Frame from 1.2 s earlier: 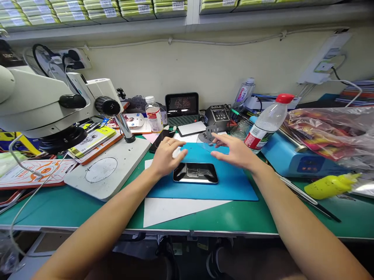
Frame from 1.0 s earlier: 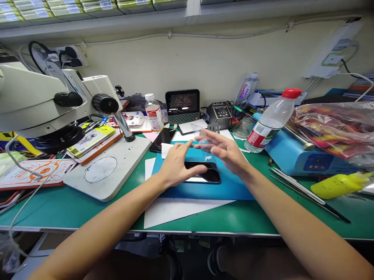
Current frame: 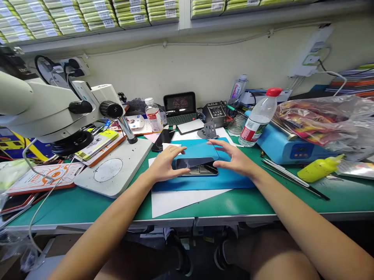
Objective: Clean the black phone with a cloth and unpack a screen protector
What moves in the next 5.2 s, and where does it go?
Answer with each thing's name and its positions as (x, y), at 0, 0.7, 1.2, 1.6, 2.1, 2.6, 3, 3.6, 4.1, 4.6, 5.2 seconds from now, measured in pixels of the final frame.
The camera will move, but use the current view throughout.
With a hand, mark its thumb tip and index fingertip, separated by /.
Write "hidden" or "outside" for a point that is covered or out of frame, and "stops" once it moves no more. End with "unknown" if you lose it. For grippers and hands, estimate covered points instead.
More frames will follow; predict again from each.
clear glass screen protector: (199, 154) (198, 163) stops
left hand: (190, 171)/(191, 148) (190, 179)/(193, 157) (186, 177)/(186, 158) (186, 176)/(186, 159) (186, 176)/(187, 158) (187, 175)/(187, 159) (187, 176)/(187, 159) (182, 175)/(185, 157) (182, 174)/(183, 159) (179, 174)/(182, 157) (180, 174)/(182, 155)
right hand: (213, 163)/(208, 141) (214, 174)/(207, 155) (213, 175)/(207, 157) (214, 177)/(207, 158) (214, 176)/(208, 157) (214, 176)/(208, 157) (214, 176)/(207, 158) (214, 165)/(208, 157) (214, 169)/(208, 157) (215, 174)/(206, 157) (214, 173)/(207, 153)

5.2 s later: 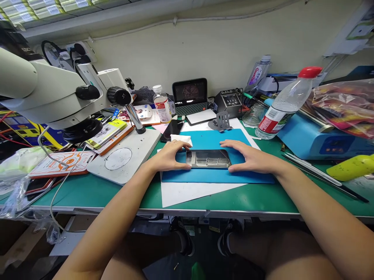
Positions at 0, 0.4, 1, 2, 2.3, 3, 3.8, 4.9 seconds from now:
white cleaning cloth: (182, 140) (182, 140) (181, 141) (189, 146) (193, 152) (188, 160) (199, 167) (196, 168)
left hand: (190, 166)/(192, 148) (175, 142)/(177, 143) (176, 141)/(176, 145) (185, 147)/(185, 150) (189, 154)/(191, 156) (188, 159)/(185, 162) (204, 187)/(204, 169) (210, 189)/(202, 167)
right hand: (228, 168)/(219, 146) (231, 145)/(230, 149) (230, 145)/(227, 148) (230, 147)/(224, 148) (230, 147)/(224, 148) (232, 145)/(225, 148) (234, 145)/(224, 149) (235, 141)/(226, 147)

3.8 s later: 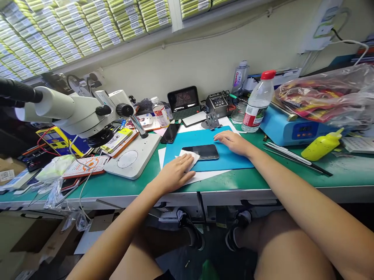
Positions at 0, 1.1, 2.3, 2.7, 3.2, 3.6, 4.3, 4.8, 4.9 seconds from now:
white cleaning cloth: (189, 158) (187, 159) (189, 154) (207, 150) (200, 151) (196, 156) (197, 156) (203, 155) (208, 151)
left hand: (194, 173)/(195, 160) (199, 175)/(194, 159) (196, 170)/(193, 153) (222, 167)/(212, 149) (212, 168)/(206, 152) (209, 171)/(203, 157) (206, 169)/(204, 158) (212, 167)/(210, 152) (216, 165)/(214, 151)

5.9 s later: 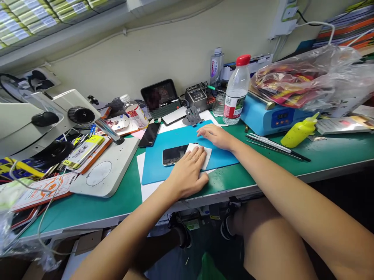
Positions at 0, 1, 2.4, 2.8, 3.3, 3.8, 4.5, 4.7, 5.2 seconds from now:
white cleaning cloth: (200, 154) (174, 159) (186, 160) (191, 161) (194, 161) (175, 157) (181, 152) (177, 158) (173, 158)
left hand: (205, 173)/(206, 152) (180, 176)/(179, 157) (183, 169)/(193, 156) (187, 169)/(197, 157) (190, 170)/(199, 158) (170, 163)/(178, 153) (176, 157)/(182, 149) (173, 162)/(180, 153) (171, 164)/(176, 155)

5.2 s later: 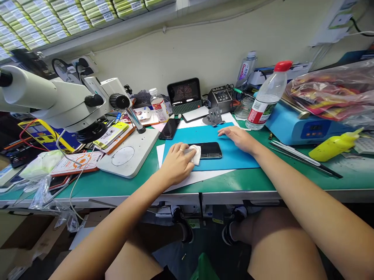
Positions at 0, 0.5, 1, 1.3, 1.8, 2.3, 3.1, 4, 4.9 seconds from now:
white cleaning cloth: (194, 154) (198, 152) (195, 148) (187, 155) (211, 153) (216, 153) (184, 151) (193, 152) (214, 148)
left hand: (192, 159)/(197, 152) (195, 157)/(200, 151) (191, 154)/(195, 147) (187, 165)/(189, 155) (210, 165)/(215, 154) (215, 167)/(220, 153) (188, 163)/(190, 150) (209, 169)/(198, 150) (238, 163)/(218, 145)

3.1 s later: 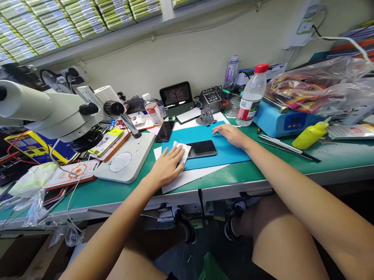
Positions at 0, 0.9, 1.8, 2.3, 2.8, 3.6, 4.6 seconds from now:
white cleaning cloth: (182, 151) (190, 151) (210, 146) (199, 149) (182, 152) (179, 150) (202, 145)
left hand: (186, 162)/(187, 150) (206, 167)/(194, 149) (232, 158)/(213, 143) (221, 163)/(204, 148) (203, 167)/(188, 149) (198, 160)/(182, 147) (226, 156)/(205, 141)

